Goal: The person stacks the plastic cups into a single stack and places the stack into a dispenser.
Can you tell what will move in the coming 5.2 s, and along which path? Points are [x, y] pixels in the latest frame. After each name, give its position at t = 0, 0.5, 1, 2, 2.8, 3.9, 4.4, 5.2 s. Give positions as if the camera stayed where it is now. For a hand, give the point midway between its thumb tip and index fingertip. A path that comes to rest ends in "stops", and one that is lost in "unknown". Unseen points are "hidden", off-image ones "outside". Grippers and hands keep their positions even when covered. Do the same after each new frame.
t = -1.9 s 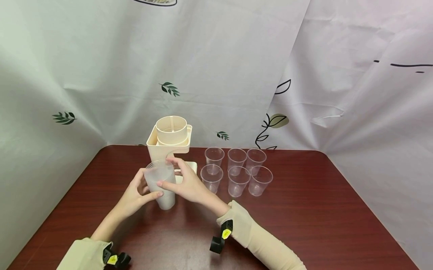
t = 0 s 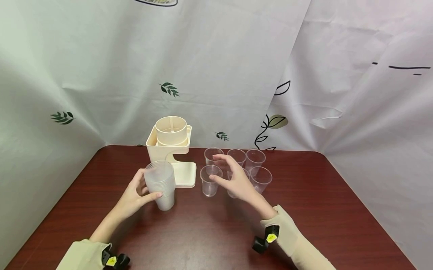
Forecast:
clear plastic cup: [259, 181] [259, 181] [259, 181] [259, 181] [259, 181] [260, 182] [262, 182] [268, 177]
right hand: [208, 168] [225, 167] [243, 164] [264, 171] [264, 179] [258, 180] [259, 181] [265, 175]

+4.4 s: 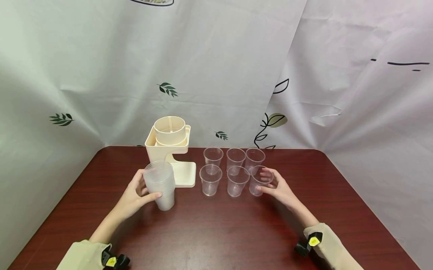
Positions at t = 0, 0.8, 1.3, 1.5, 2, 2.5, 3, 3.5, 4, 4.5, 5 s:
clear plastic cup: [260, 181] [265, 175] [266, 172] [265, 171] [265, 166] [257, 167] [251, 165] [238, 164] [226, 161] [209, 160] [198, 157]
right hand: [259, 179] [264, 174] [264, 169] [263, 168] [262, 162] [255, 164] [248, 163] [235, 162] [222, 162] [207, 161] [196, 158]

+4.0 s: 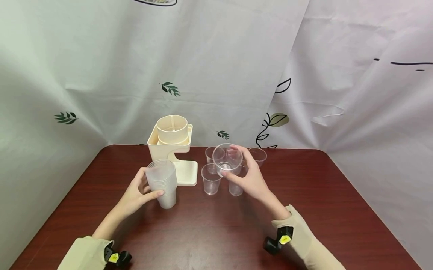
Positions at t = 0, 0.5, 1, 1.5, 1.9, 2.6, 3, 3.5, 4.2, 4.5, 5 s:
clear plastic cup: [227, 160] [211, 158] [201, 155] [188, 152] [179, 151] [164, 154] [163, 159] [160, 165] [160, 171] stops
right hand: [223, 161] [209, 160] [198, 157] [185, 153] [176, 152] [163, 152] [162, 153] [159, 160] [158, 166] stops

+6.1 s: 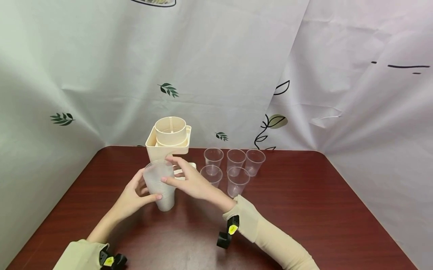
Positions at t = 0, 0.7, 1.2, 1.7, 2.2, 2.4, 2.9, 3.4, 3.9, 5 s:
right hand: [160, 169] [165, 168] [180, 167] [200, 165] [220, 154] [227, 152] [243, 152] [254, 154] [261, 156] [257, 160]

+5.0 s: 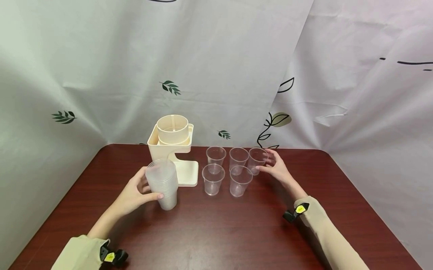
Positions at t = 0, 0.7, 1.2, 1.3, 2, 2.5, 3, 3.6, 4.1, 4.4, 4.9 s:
clear plastic cup: [257, 161] [258, 161] [258, 161] [258, 161] [262, 162] [265, 158] [267, 152] [261, 148] [252, 148] [243, 152] [236, 149]
right hand: [260, 159] [256, 160] [256, 160] [257, 160] [260, 159] [264, 153] [266, 147] [260, 143] [251, 144] [243, 148] [234, 146]

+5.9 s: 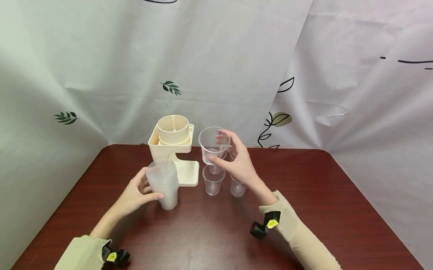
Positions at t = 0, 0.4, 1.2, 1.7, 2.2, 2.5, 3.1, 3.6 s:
clear plastic cup: [214, 146] [206, 146] [188, 147] [176, 148] [168, 151] [164, 156] [162, 160] [161, 165]
right hand: [211, 145] [202, 145] [183, 146] [173, 146] [163, 150] [161, 153] [159, 156] [159, 160]

